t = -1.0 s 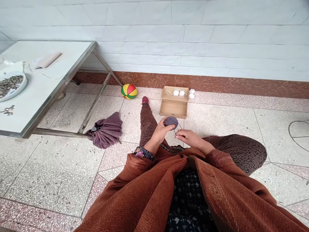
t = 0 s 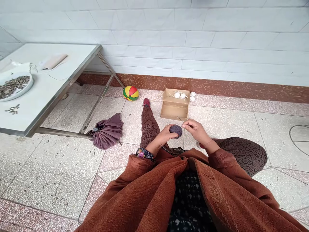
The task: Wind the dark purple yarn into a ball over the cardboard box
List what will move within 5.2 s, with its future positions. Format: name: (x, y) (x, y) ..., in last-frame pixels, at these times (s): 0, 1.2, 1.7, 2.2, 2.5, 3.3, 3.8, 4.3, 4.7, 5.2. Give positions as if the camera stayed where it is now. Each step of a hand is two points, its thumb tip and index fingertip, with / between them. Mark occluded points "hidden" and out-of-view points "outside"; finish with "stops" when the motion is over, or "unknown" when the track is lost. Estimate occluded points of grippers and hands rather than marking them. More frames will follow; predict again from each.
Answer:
dark purple yarn ball: (176, 131) (175, 127) (182, 134) (173, 126) (176, 127) (179, 129) (180, 131) (179, 128) (176, 126) (184, 133)
left hand: (179, 137)/(179, 129) (176, 129)/(178, 119) (179, 134)/(184, 122) (177, 128)/(174, 121) (176, 129)/(177, 119) (178, 132)/(180, 119) (182, 132)/(179, 120) (180, 132)/(178, 117) (178, 129)/(174, 120) (184, 137)/(183, 121)
right hand: (181, 126)/(182, 129) (176, 136)/(178, 140) (180, 125)/(180, 127) (177, 134)/(178, 137) (179, 134)/(180, 136) (182, 129)/(183, 132) (180, 126)/(181, 129) (182, 129)/(183, 132) (178, 136)/(179, 138) (183, 125)/(183, 126)

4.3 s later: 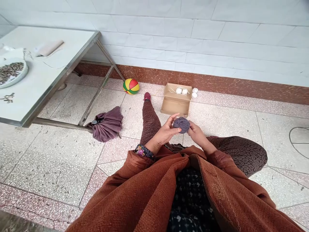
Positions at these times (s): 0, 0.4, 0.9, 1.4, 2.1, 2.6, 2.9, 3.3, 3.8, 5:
dark purple yarn ball: (181, 125) (177, 123) (186, 130) (175, 123) (175, 122) (181, 126) (176, 112) (184, 121) (184, 101) (178, 109)
left hand: (182, 129)/(180, 114) (180, 126)/(175, 116) (186, 135)/(185, 118) (179, 128)/(173, 113) (178, 126)/(172, 111) (181, 131)/(179, 112) (179, 116)/(173, 102) (184, 124)/(185, 107) (186, 104)/(182, 91) (178, 112)/(180, 103)
right hand: (184, 127)/(184, 129) (179, 133)/(180, 135) (184, 122)/(185, 124) (178, 133)/(179, 136) (178, 133)/(179, 136) (182, 118)/(181, 121) (178, 126)/(177, 128) (184, 111)/(183, 113) (183, 115)/(183, 118) (183, 109)/(183, 113)

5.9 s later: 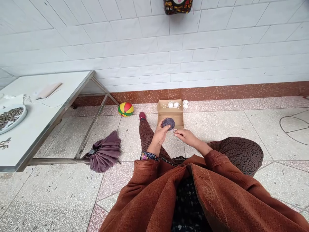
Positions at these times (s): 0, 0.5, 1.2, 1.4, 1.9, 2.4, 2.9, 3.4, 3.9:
dark purple yarn ball: (168, 124) (178, 132) (177, 132) (178, 130) (172, 128) (167, 124) (177, 133) (173, 131) (170, 126)
left hand: (171, 126)/(169, 118) (176, 131)/(178, 121) (179, 136)/(177, 121) (177, 133)/(178, 121) (176, 131)/(173, 123) (168, 125)/(166, 121) (175, 134)/(176, 124) (176, 135)/(171, 123) (171, 128)/(168, 119)
right hand: (174, 134)/(175, 136) (178, 123)/(179, 126) (177, 124)/(178, 126) (179, 124)/(180, 127) (175, 129)/(175, 131) (173, 136)/(174, 138) (180, 125)/(179, 127) (176, 132)/(175, 134) (176, 134)/(176, 137)

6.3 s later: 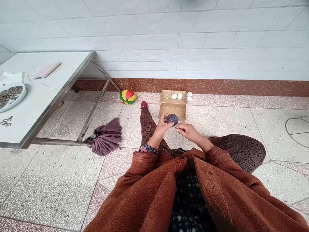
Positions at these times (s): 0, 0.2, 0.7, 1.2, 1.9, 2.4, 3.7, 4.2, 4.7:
dark purple yarn ball: (172, 120) (177, 126) (173, 122) (175, 121) (175, 124) (177, 124) (172, 120) (177, 124) (177, 126)
left hand: (175, 123)/(169, 111) (179, 131)/(177, 116) (176, 127)/(171, 112) (175, 124)/(176, 114) (176, 125)/(177, 115) (174, 123)/(180, 117) (172, 121)/(172, 116) (175, 126)/(179, 118) (177, 129)/(178, 118)
right hand: (176, 129)/(176, 131) (178, 121)/(178, 123) (176, 129)/(175, 131) (178, 127)/(178, 129) (179, 125)/(178, 127) (181, 122)/(180, 126) (176, 130)/(177, 132) (179, 124)/(178, 126) (179, 121)/(179, 124)

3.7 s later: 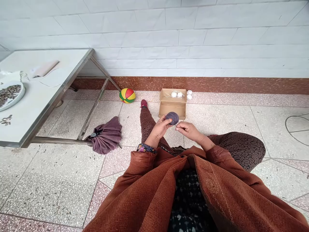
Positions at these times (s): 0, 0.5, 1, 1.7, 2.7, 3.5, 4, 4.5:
dark purple yarn ball: (172, 119) (177, 122) (177, 125) (173, 121) (177, 126) (172, 121) (177, 129) (174, 121)
left hand: (172, 120)/(172, 115) (175, 124)/(179, 116) (177, 127)/(177, 116) (173, 123)/(174, 117) (178, 129)/(180, 121) (174, 120)/(173, 118) (176, 125)/(180, 117) (172, 122)/(176, 118)
right hand: (176, 128)/(177, 130) (178, 122)/(178, 124) (179, 119)/(179, 122) (177, 126)/(177, 128) (178, 121)/(179, 123) (177, 127)/(177, 129) (179, 120)/(179, 123) (178, 126)/(177, 128)

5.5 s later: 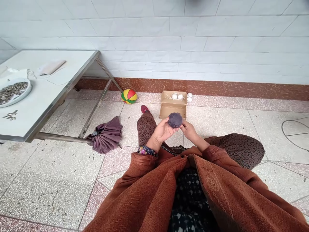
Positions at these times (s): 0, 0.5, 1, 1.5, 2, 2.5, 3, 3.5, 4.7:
left hand: (171, 118)/(177, 117) (175, 122)/(173, 118) (170, 118)/(169, 115) (175, 125)/(178, 116) (178, 128)/(175, 117) (174, 123)/(169, 114) (174, 122)/(170, 112) (175, 124)/(177, 115) (178, 127)/(176, 120)
right hand: (178, 123)/(178, 126) (176, 124)/(176, 125) (174, 128)/(174, 130) (178, 122)/(178, 125) (177, 120)/(177, 122) (175, 127)/(175, 129) (175, 130)/(175, 133) (178, 123)/(178, 126) (177, 120)/(177, 122)

